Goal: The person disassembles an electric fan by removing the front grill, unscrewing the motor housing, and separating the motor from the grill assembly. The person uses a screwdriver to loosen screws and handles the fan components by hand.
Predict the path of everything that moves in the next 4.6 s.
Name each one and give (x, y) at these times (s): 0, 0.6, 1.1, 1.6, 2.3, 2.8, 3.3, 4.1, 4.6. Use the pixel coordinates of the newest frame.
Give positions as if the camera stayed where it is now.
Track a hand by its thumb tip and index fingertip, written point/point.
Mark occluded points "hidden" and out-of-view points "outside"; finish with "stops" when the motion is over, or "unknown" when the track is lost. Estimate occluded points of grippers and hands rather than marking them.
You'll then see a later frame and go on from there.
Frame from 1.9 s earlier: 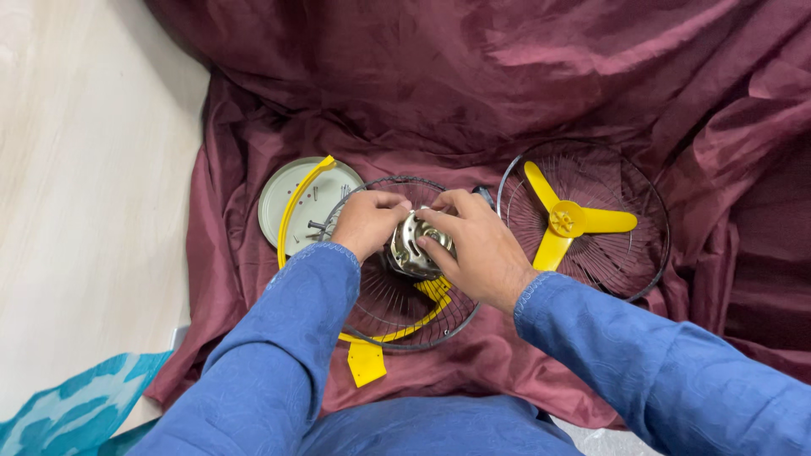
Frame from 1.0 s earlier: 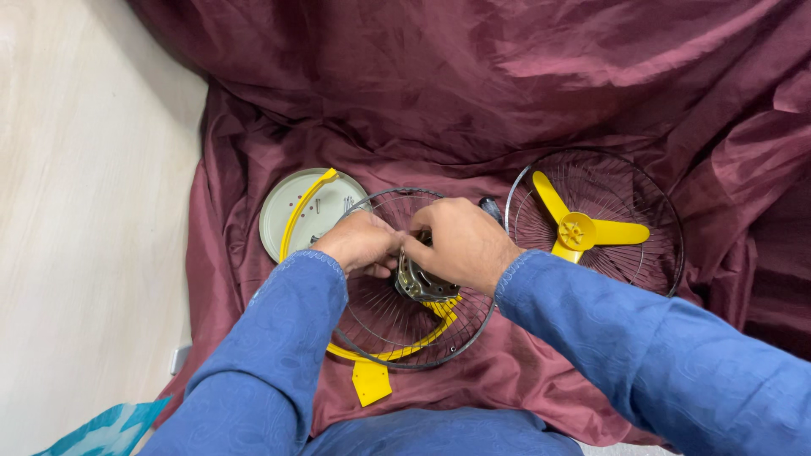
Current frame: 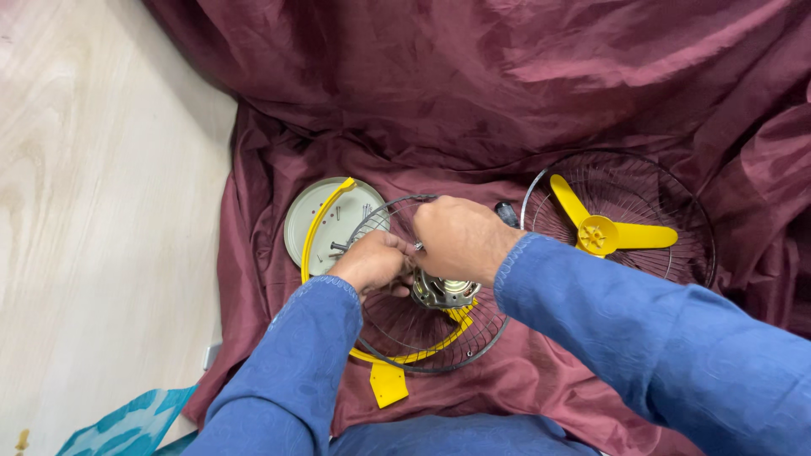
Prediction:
right hand: (420, 255)/(440, 242) (424, 293)/(439, 255) (425, 295)/(431, 259) (421, 301)/(421, 257) (432, 265)/(445, 254) (408, 250)/(409, 229) (410, 244)/(413, 224) (409, 247)/(409, 226) (411, 249)/(424, 224)

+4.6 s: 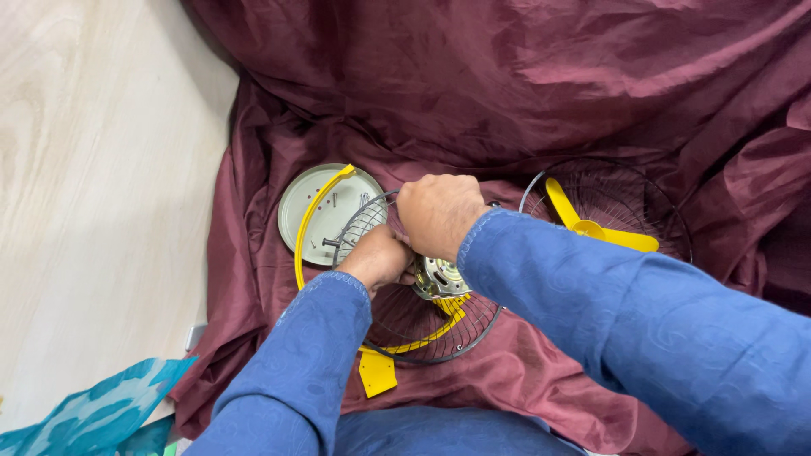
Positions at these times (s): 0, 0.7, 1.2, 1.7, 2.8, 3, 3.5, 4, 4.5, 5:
left hand: (413, 248)/(421, 252) (409, 249)/(419, 247) (405, 252)/(415, 242) (407, 238)/(412, 226) (412, 240)/(417, 226) (413, 242)/(413, 229) (415, 249)/(422, 236) (414, 252)/(418, 235) (414, 244)/(418, 242) (403, 248)/(401, 249)
right hand: (412, 238)/(426, 214) (430, 234)/(422, 230) (436, 228)/(435, 221) (431, 229)/(436, 221) (454, 306)/(432, 227) (458, 308)/(428, 232) (456, 305)/(427, 223) (454, 305)/(426, 224) (421, 242)/(433, 237) (432, 233)/(436, 220)

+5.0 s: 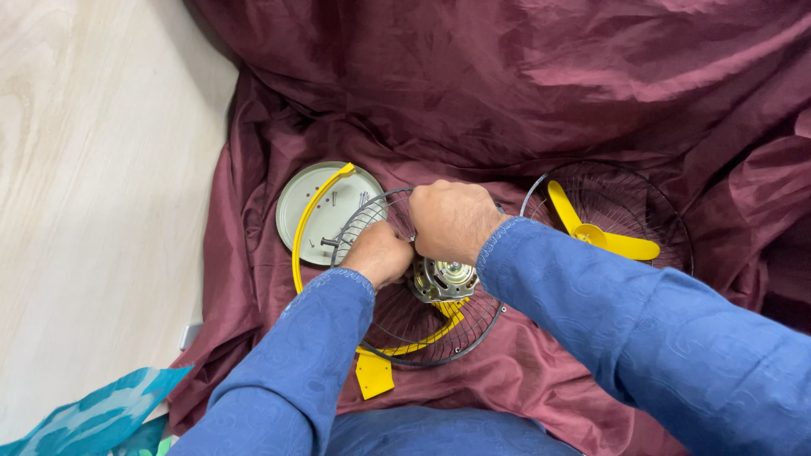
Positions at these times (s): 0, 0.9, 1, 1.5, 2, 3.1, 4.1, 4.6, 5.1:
silver metal fan motor: (445, 274) (449, 271) (450, 271) (444, 265) (447, 266) (469, 237) (479, 244) (488, 240) (482, 246)
black wire rear fan grill: (419, 276) (419, 276) (419, 276) (419, 276) (422, 282) (448, 261) (442, 278) (453, 302) (453, 302)
left hand: (402, 249)/(401, 250) (404, 251)/(410, 249) (405, 250)/(412, 249) (417, 243)/(418, 246) (432, 227)/(428, 246) (436, 240)/(443, 253) (439, 227)/(455, 255) (436, 238)/(448, 249) (474, 275)/(439, 215)
right hand: (432, 235)/(436, 222) (436, 226)/(442, 218) (433, 224)/(440, 217) (449, 258)/(467, 244) (446, 258)/(454, 258) (455, 277)/(474, 200) (461, 283)/(479, 209) (512, 221)/(475, 220) (513, 216)/(466, 242)

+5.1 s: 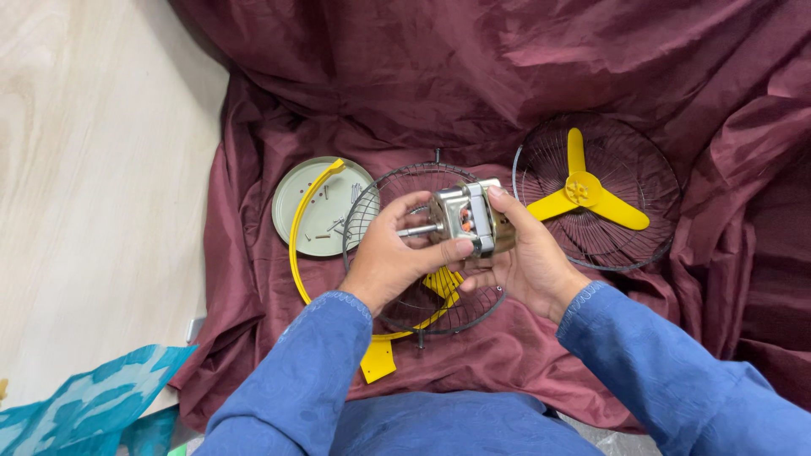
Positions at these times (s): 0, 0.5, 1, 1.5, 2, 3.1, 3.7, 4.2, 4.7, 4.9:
silver metal fan motor: (470, 220) (442, 223) (420, 231) (421, 243) (422, 247) (410, 257) (415, 255) (414, 250) stops
black-handled screwdriver: (518, 285) (518, 285) (518, 285) (503, 215) (508, 221) (468, 175) (494, 212) (492, 222) (488, 219) (497, 224)
left hand: (463, 247)/(428, 196) (452, 217)/(443, 204) (443, 249)/(397, 207) (431, 254)/(404, 215) (436, 262)/(410, 213) (408, 293)/(408, 224) (414, 291)/(421, 221) (410, 286)/(427, 213) stops
right hand: (497, 188)/(455, 218) (479, 207)/(434, 223) (480, 232)/(467, 232) (505, 293)/(517, 280) (509, 283)/(510, 269) (474, 208)/(457, 207) (465, 254)/(465, 225) (457, 261)/(455, 240) (456, 261)/(452, 236) (455, 260)/(455, 231)

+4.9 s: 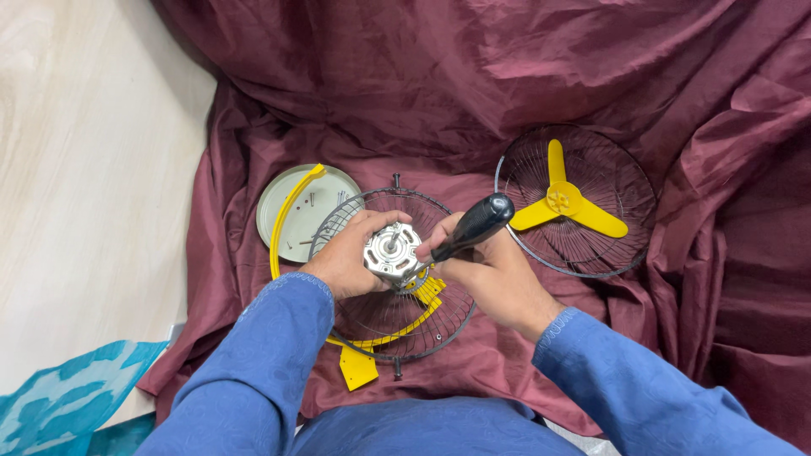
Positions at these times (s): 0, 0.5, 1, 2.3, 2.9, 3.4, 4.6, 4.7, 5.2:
black-handled screwdriver: (471, 229) (461, 214) (434, 215) (433, 225) (433, 226) (427, 230) (426, 222) stops
right hand: (434, 266)/(433, 237) (425, 236)/(476, 164) (415, 249)/(418, 182) (443, 215)/(429, 179) (443, 217)/(430, 174) (418, 234)/(423, 195) (438, 225)/(426, 179) (411, 234)/(415, 186) (409, 220)/(410, 179)

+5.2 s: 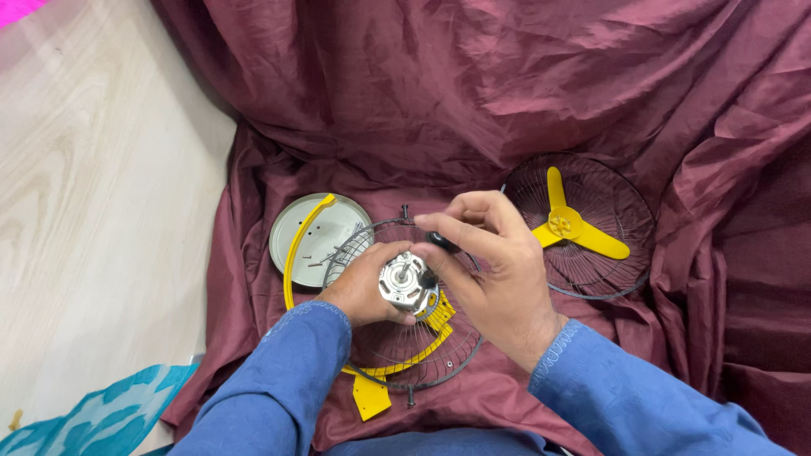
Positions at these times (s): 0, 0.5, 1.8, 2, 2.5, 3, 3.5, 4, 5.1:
right hand: (422, 250)/(421, 213) (442, 254)/(429, 213) (450, 256)/(441, 211) (438, 249)/(432, 203) (424, 260)/(436, 211) (444, 244)/(438, 200) (424, 261)/(433, 214) (450, 252)/(448, 199) (420, 257)/(429, 211)

